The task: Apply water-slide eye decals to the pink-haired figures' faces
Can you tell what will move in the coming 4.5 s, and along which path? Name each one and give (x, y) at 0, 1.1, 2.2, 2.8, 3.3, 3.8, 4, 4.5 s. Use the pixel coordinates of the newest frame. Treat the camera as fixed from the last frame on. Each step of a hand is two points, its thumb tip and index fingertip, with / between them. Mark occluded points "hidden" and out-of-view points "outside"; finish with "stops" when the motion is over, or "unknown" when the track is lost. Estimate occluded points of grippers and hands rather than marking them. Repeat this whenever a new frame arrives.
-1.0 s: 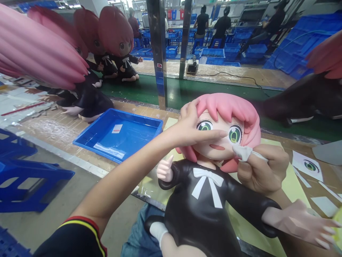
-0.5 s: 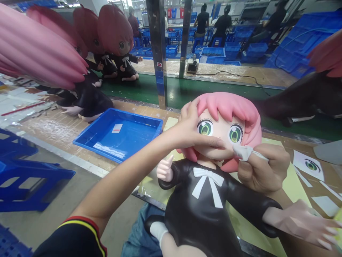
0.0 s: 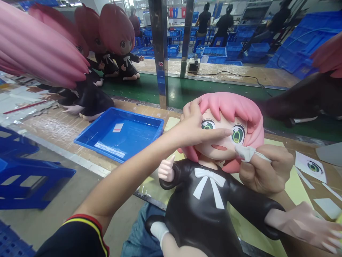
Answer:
left hand: (233, 132)/(205, 99) (213, 125)/(202, 100) (216, 154)/(225, 144) (217, 157)/(226, 146) (217, 155)/(224, 141) (228, 133)/(202, 97) (232, 135)/(200, 97) (230, 136)/(202, 97)
right hand: (243, 160)/(238, 150) (243, 159)/(239, 155) (245, 157)/(238, 157) (244, 158)/(237, 158) (242, 158)/(237, 156) (244, 161)/(238, 154) (243, 162)/(236, 149) unknown

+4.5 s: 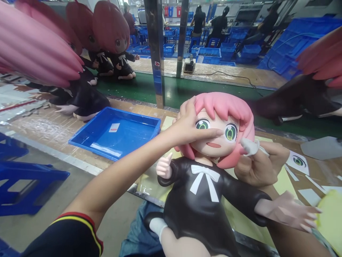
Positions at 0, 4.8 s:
left hand: (224, 134)/(198, 97) (209, 121)/(200, 96)

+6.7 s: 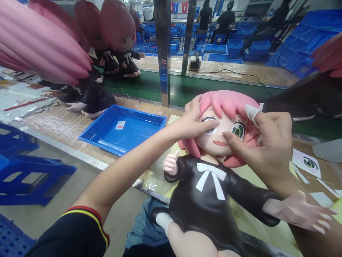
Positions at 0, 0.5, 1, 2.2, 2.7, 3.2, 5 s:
pink-haired figure in black dress: (211, 177) (211, 177) (210, 177) (213, 174) (210, 176) (224, 170) (222, 176)
white wiping tissue: (253, 113) (265, 113) (235, 147) (243, 149) (237, 146) (231, 143) hidden
left hand: (223, 121)/(202, 95) (228, 124)/(204, 94) (231, 136)/(202, 95) (229, 122)/(199, 93) (181, 142)/(176, 161) (203, 143)/(199, 165) (206, 143)/(202, 163)
right hand: (223, 134)/(244, 108) (245, 130)/(253, 106) (227, 160)/(229, 154) (249, 153)/(247, 162) unknown

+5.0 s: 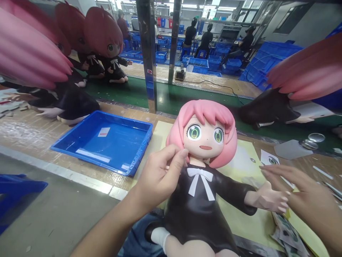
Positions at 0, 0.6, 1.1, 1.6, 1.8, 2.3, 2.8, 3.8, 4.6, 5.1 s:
pink-haired figure in black dress: (200, 180) (198, 188) (198, 187) (197, 183) (197, 182) (196, 180) stops
left hand: (186, 150)/(184, 169) (179, 162)/(172, 167) (177, 158)/(174, 174) stops

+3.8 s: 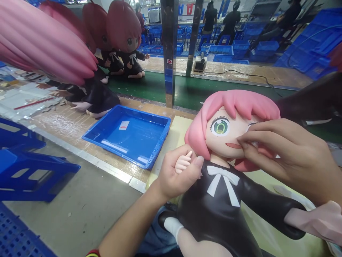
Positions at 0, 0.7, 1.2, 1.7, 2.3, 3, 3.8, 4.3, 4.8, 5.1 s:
pink-haired figure in black dress: (222, 182) (222, 183) (223, 182) (223, 180) (223, 190) (222, 189) (232, 195) (230, 197) (234, 206) (232, 202)
left hand: (204, 157)/(195, 172) (204, 157)/(197, 174) (204, 156)/(197, 172) (202, 155)/(196, 173) (204, 153)/(195, 170) (199, 152)/(197, 162) (194, 166)/(199, 178) (196, 163)/(199, 174) (193, 184)/(198, 187) (194, 176)/(197, 184)
right hand: (241, 146)/(244, 141) (241, 151)/(238, 141) (242, 152)/(239, 138) outside/(297, 190) (296, 193)/(300, 186) (294, 191)/(287, 184) (335, 228)/(320, 232) (325, 220)/(310, 225) outside (338, 236)/(320, 239)

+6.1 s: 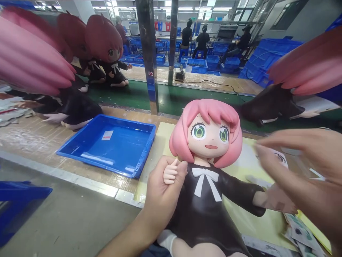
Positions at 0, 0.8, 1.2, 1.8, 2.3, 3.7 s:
red mouth decal: (211, 147) (208, 147) (207, 147) (212, 152) (214, 154) (209, 148)
left hand: (184, 163)/(181, 174) (182, 164)/(181, 176) (182, 166)/(180, 176) (125, 159)/(125, 153) (149, 137)/(158, 130) (186, 141)/(190, 139)

